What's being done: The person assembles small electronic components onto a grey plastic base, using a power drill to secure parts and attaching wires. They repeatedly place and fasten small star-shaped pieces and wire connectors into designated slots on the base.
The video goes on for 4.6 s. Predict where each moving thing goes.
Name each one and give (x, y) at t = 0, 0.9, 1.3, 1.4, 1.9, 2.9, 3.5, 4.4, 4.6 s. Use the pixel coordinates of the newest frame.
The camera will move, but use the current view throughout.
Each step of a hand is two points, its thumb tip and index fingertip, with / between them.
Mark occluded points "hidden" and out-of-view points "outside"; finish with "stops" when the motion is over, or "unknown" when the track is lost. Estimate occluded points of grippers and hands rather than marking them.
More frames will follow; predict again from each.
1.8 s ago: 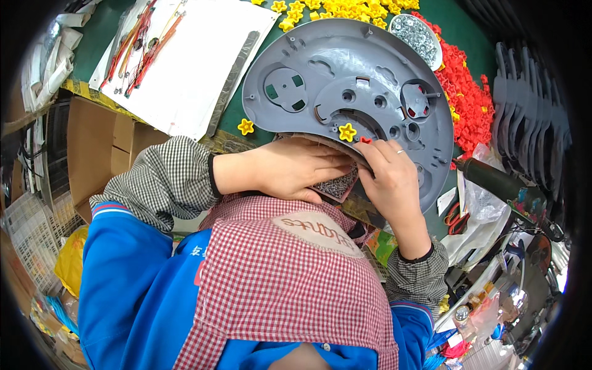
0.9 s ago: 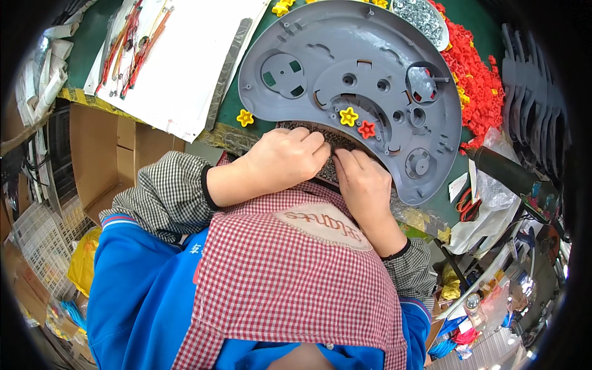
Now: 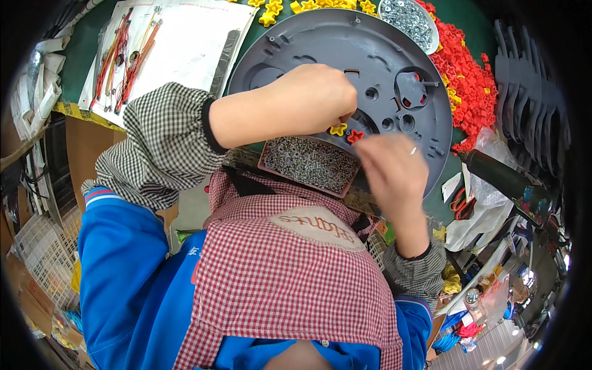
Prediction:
dark green electric screwdriver: (511, 185) (511, 185) (511, 185) (511, 185) (506, 201) (502, 199) (505, 202) (504, 199) (527, 191)
wire harness with orange circuit strip: hidden hidden hidden hidden (128, 57) (60, 46) (164, 58) hidden outside
second wire harness with orange circuit strip: hidden hidden hidden hidden hidden (100, 40) (176, 36) (163, 35) (163, 35)
left hand: (334, 119)/(337, 114) (337, 121)/(336, 118) (314, 113)/(315, 106) (299, 118)/(294, 110) (144, 47)/(142, 48) (68, 37)/(73, 26) (153, 74)/(150, 70) unknown
right hand: (362, 155)/(361, 145) (366, 141)/(367, 134) (487, 193)/(500, 204) (503, 201)/(516, 206) (487, 176)/(508, 173) (487, 178)/(504, 175) (488, 178)/(505, 175) (496, 195)/(513, 210) (478, 191)/(500, 172)

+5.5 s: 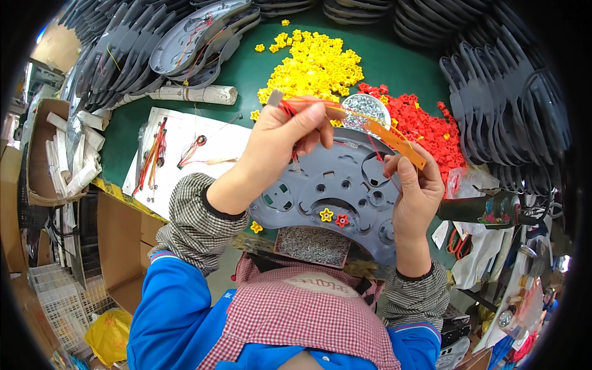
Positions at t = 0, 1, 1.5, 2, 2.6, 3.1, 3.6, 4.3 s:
wire harness with orange circuit strip: (361, 120) (366, 169) (376, 168) (377, 160) (291, 199) (292, 191) (308, 173) (309, 168)
left hand: (317, 102)/(341, 111) (358, 182)/(377, 150) (290, 158)/(303, 145) (285, 151)/(296, 158) (262, 154)/(284, 146) (270, 183)/(279, 170) (308, 193)/(315, 190) (300, 184)/(307, 180)
right hand: (404, 157)/(400, 143) (403, 185)/(404, 170) (450, 184)/(443, 177) (456, 180)/(446, 172) (345, 238)/(343, 233) (322, 230)/(320, 224) (448, 246)/(450, 245) (431, 241)/(436, 242)

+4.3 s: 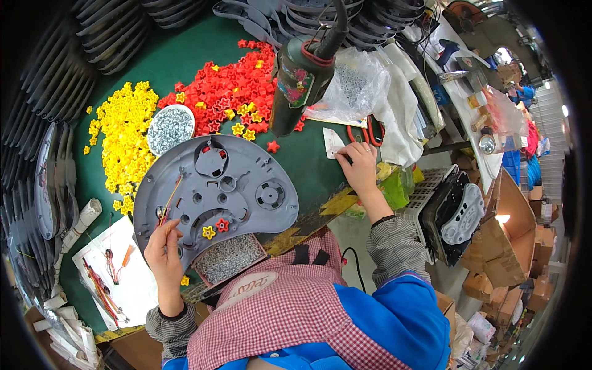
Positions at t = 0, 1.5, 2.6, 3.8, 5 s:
dark green electric screwdriver: (298, 83) (237, 224) (246, 207) (234, 200) (241, 198)
wire harness with orange circuit strip: (166, 213) (164, 222) (171, 228) (169, 226) (173, 227)
left hand: (171, 230)/(174, 221) (174, 241)/(177, 232) (228, 248)/(221, 244) (219, 247)/(212, 244) (218, 241)/(215, 238)
right hand: (338, 155)/(343, 152) (227, 257)/(220, 230) (216, 246)/(204, 184) (212, 239)/(211, 210) (218, 234)/(216, 192)

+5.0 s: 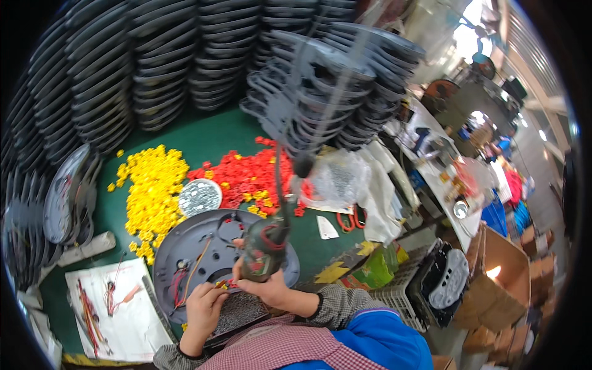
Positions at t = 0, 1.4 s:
dark green electric screwdriver: (262, 252) (237, 253)
right hand: (235, 282)/(237, 250) (225, 286)/(226, 262)

